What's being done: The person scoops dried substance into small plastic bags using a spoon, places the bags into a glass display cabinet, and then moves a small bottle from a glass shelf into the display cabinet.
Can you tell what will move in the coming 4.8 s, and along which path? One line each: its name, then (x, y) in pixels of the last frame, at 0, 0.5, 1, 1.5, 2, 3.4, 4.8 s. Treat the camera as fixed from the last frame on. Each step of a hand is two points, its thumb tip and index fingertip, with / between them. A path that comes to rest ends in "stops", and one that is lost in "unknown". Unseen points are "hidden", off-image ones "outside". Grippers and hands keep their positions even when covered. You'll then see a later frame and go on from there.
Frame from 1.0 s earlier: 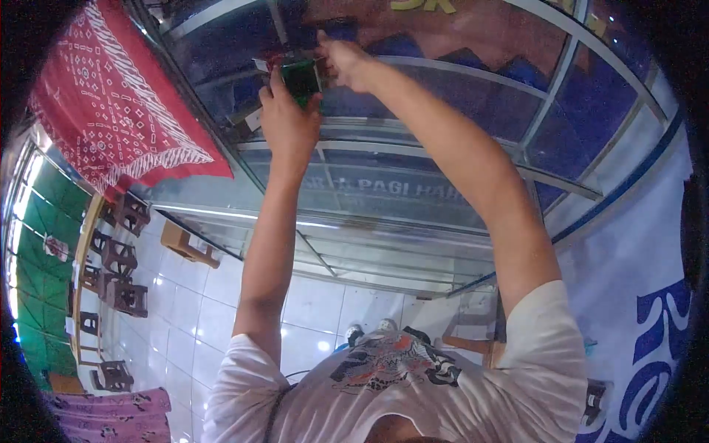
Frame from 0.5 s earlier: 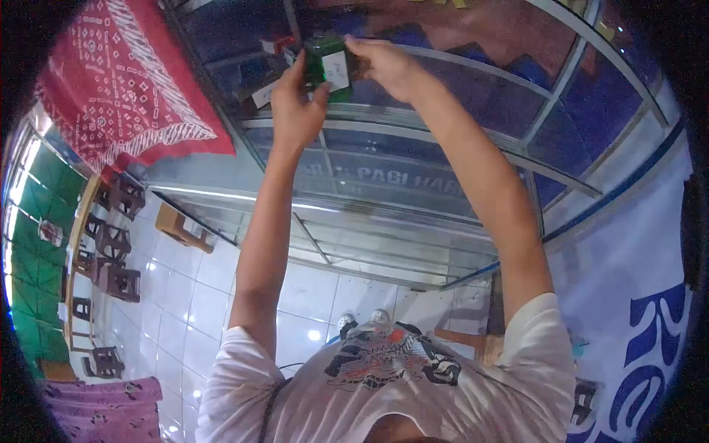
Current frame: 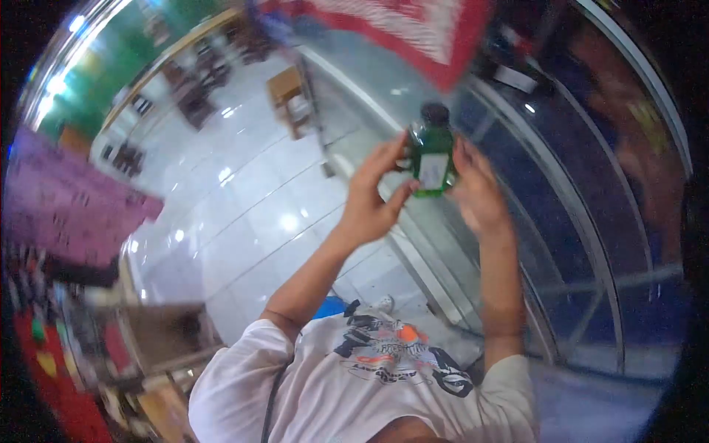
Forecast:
small green bottle with black cap: (431, 153) (208, 247) (147, 280) (115, 278) (93, 305) (109, 312) (114, 349)
glass cabinet door: hidden (97, 342) (97, 342) (97, 342) (97, 342) (131, 365) (182, 421)
left hand: (414, 186)/(406, 130) (213, 266)/(190, 245) (155, 290)/(138, 284) (122, 281)/(111, 286) (99, 306)/(90, 313) (121, 311)/(119, 322) (121, 350)/(119, 356)
right hand: (457, 142)/(433, 133) (213, 233)/(209, 235) (144, 267)/(147, 273) (113, 278)/(115, 278) (94, 304)/(91, 304) (111, 306)/(106, 316) (114, 345)/(109, 345)

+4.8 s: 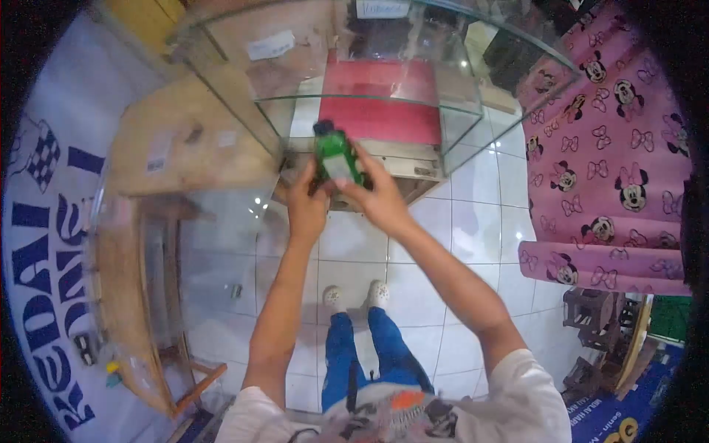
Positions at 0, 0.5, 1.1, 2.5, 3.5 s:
small green bottle with black cap: (336, 157) (335, 74) hidden hidden hidden
left hand: (326, 183)/(317, 156) (322, 60)/(325, 55) (319, 53)/(317, 49) (292, 371)/(280, 360) outside
right hand: (338, 183)/(353, 144) (328, 71)/(328, 60) (327, 61)/(327, 55) (303, 363)/(293, 350) outside

